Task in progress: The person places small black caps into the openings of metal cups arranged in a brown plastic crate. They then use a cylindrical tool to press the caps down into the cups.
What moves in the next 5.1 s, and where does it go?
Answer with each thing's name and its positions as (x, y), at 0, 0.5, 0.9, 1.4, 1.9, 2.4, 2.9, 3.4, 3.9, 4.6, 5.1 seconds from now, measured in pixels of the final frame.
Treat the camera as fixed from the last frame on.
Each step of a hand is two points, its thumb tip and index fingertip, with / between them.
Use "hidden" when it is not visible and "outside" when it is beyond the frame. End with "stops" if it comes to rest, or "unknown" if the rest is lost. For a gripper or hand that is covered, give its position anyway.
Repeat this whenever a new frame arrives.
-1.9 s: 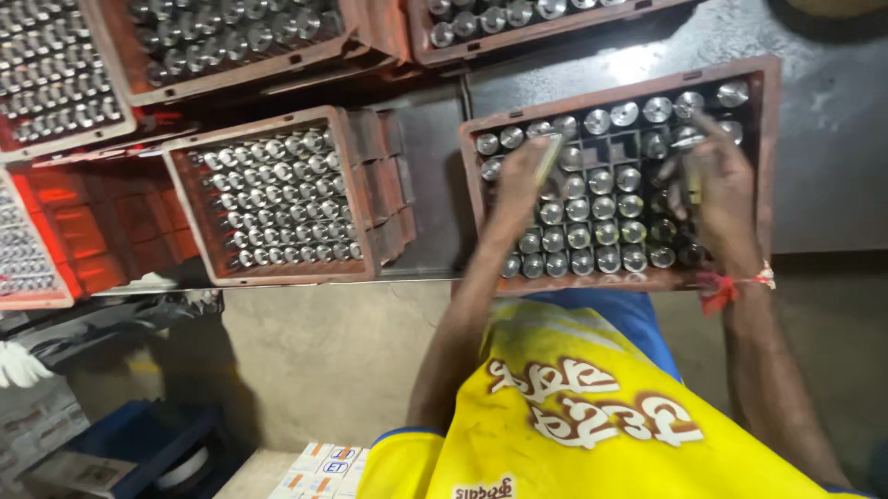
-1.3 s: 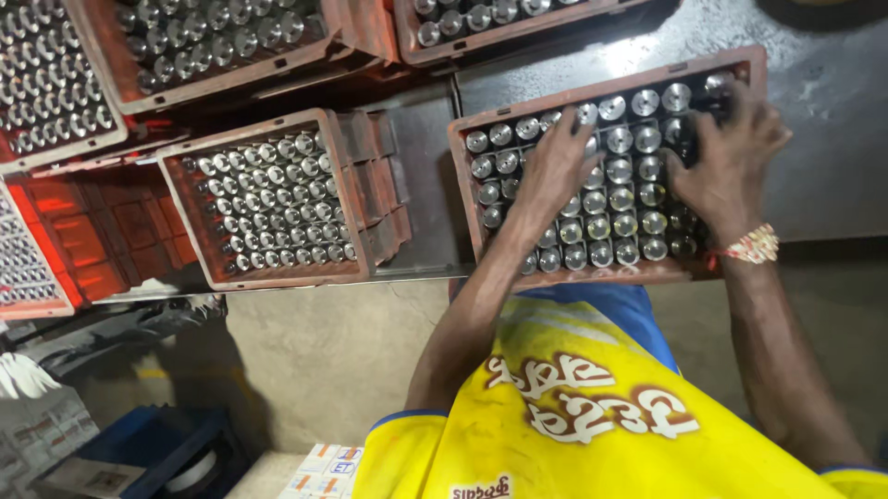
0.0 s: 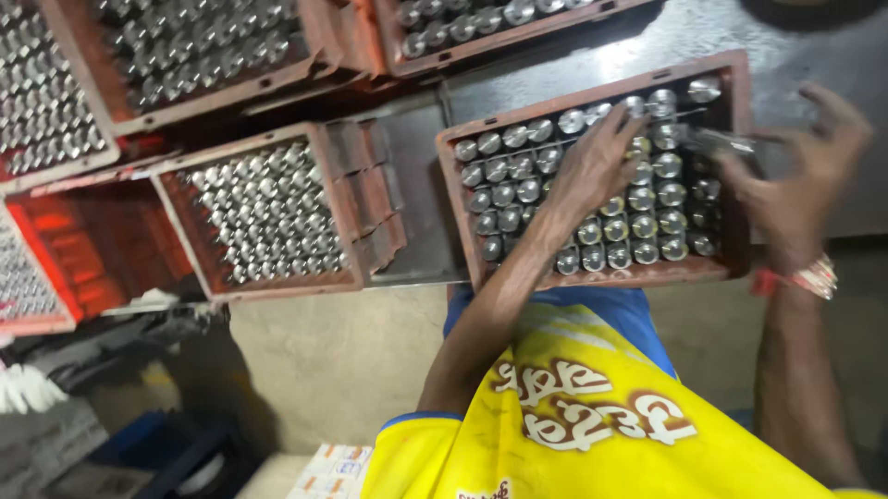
shiny metal cylinder: (715, 143) (695, 134) (711, 135) (705, 129) stops
shiny metal cylinder: hidden hidden hidden (467, 234) (482, 200) hidden hidden hidden hidden hidden hidden
shiny metal cylinder: hidden hidden hidden hidden hidden hidden (515, 208) (527, 188) (534, 192) hidden hidden
shiny metal cylinder: hidden hidden hidden hidden hidden (566, 187) (599, 191) (553, 195) (564, 190) hidden hidden
left hand: (643, 160)/(643, 121) (503, 201)/(493, 177) (496, 218)/(474, 190) (467, 245)/(450, 227) (493, 211)/(483, 185) (500, 212)/(495, 192) (513, 218)/(500, 190) (531, 206)/(519, 178) (546, 206)/(538, 178) (583, 172)/(589, 157) (588, 196)/(582, 156)
right hand: (708, 163)/(745, 138) (696, 152)/(720, 124) (696, 147)/(710, 131) (517, 211)/(525, 186) (519, 216)/(527, 182) (557, 203)/(579, 181) (588, 193)/(595, 161) (556, 214)/(559, 186) (566, 205)/(573, 176) (603, 189)/(621, 166) (603, 197)/(629, 170)

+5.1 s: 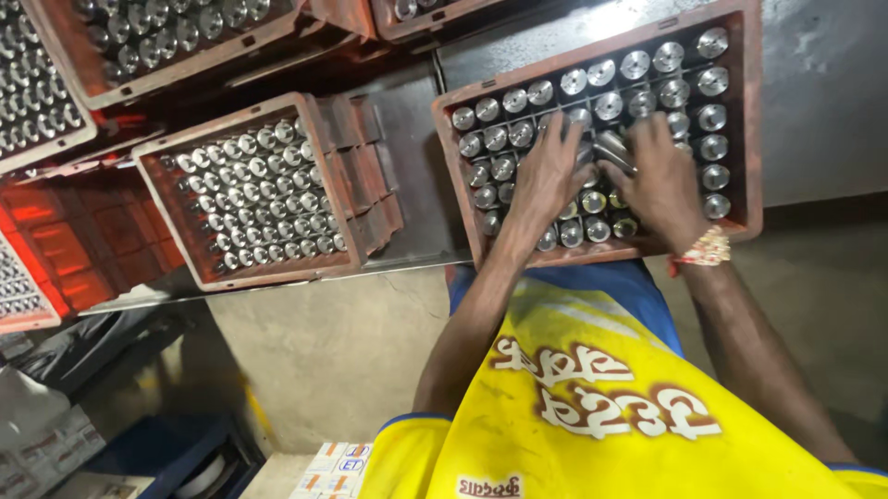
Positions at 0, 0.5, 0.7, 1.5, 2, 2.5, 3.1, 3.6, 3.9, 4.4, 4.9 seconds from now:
shiny metal cylinder: hidden hidden hidden (683, 124) (713, 127) (713, 131) (714, 118) stops
shiny metal cylinder: hidden hidden hidden hidden hidden hidden (480, 211) (492, 189) (494, 213) hidden hidden
shiny metal cylinder: hidden hidden hidden hidden hidden hidden hidden hidden hidden (574, 183) (601, 186)
left hand: (590, 163)/(583, 120) (611, 146)/(616, 122) (628, 137)/(649, 118) (645, 146)/(652, 105) (625, 157)/(622, 137) (495, 213)/(475, 189) (485, 227)/(462, 202) (502, 210)/(492, 185) (499, 227)/(489, 195) (498, 217)/(496, 188) (535, 197)/(533, 170)
right hand: (606, 162)/(632, 133) (672, 143)/(686, 117) (662, 143)/(676, 112) (678, 151)/(686, 122) (695, 146)/(728, 122) (709, 141)/(748, 120) (535, 207)/(547, 186) (565, 197)/(561, 171) (524, 213)/(521, 189) (562, 194)/(580, 170) (590, 198)/(608, 159)

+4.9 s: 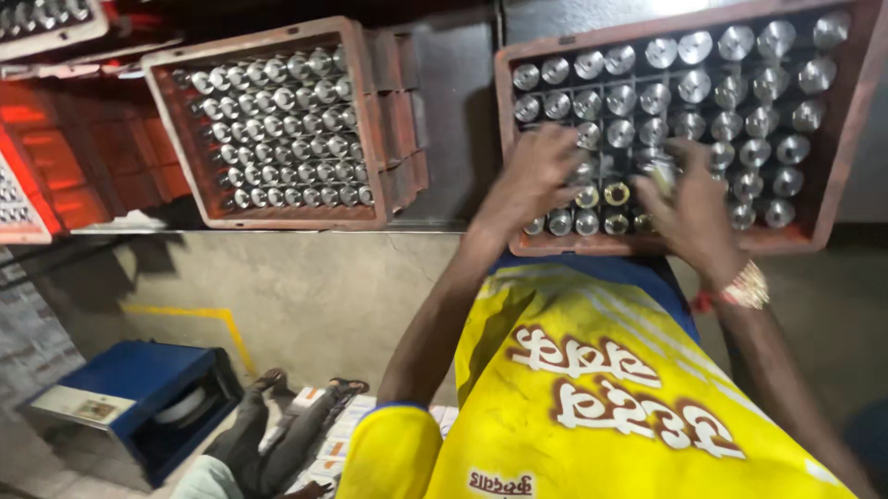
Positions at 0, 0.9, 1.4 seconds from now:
shiny metal cylinder: hidden (680, 164) (782, 189)
left hand: (582, 175)/(586, 145) (574, 191)/(586, 152) (614, 172)/(625, 133)
right hand: (643, 184)/(671, 144) (662, 175)/(693, 155) (737, 193)/(763, 179)

